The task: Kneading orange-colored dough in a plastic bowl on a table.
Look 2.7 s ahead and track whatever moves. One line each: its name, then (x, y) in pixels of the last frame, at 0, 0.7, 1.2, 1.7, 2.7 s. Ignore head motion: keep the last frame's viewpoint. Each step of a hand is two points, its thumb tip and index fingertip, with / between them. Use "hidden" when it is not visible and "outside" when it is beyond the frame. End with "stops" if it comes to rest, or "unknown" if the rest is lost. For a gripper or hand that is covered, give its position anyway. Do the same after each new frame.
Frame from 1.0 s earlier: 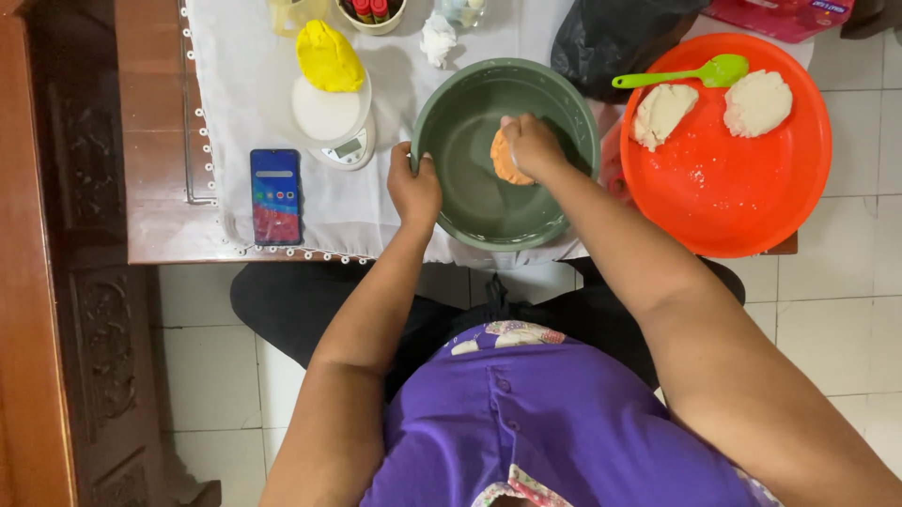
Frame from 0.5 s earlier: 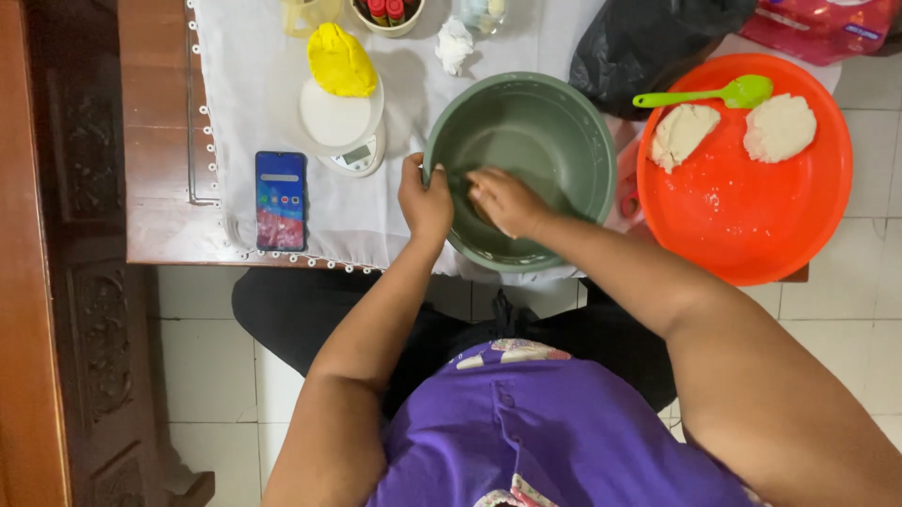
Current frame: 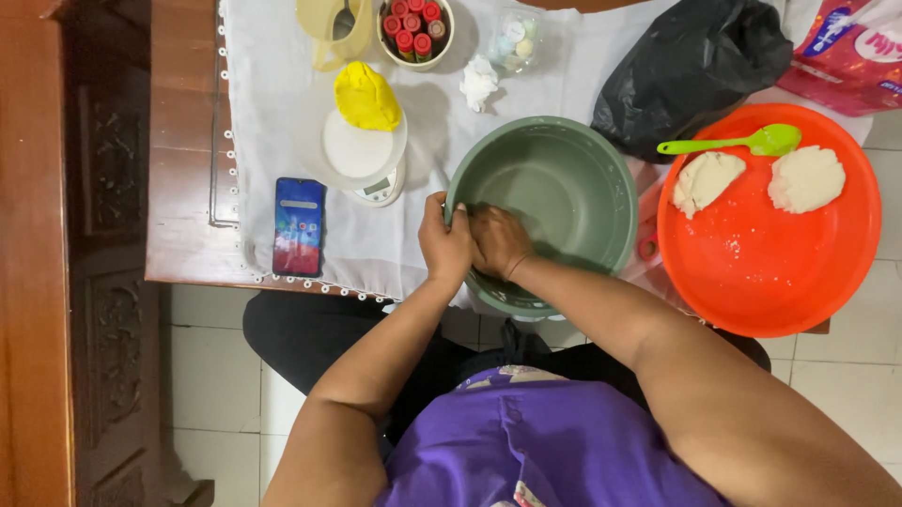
orange dough: hidden (512, 246) (522, 224) (532, 203) (533, 236)
right hand: (459, 236)/(468, 235) (500, 226)/(499, 209) (462, 247)/(478, 242) (515, 179)/(524, 178) (559, 247)/(543, 231)

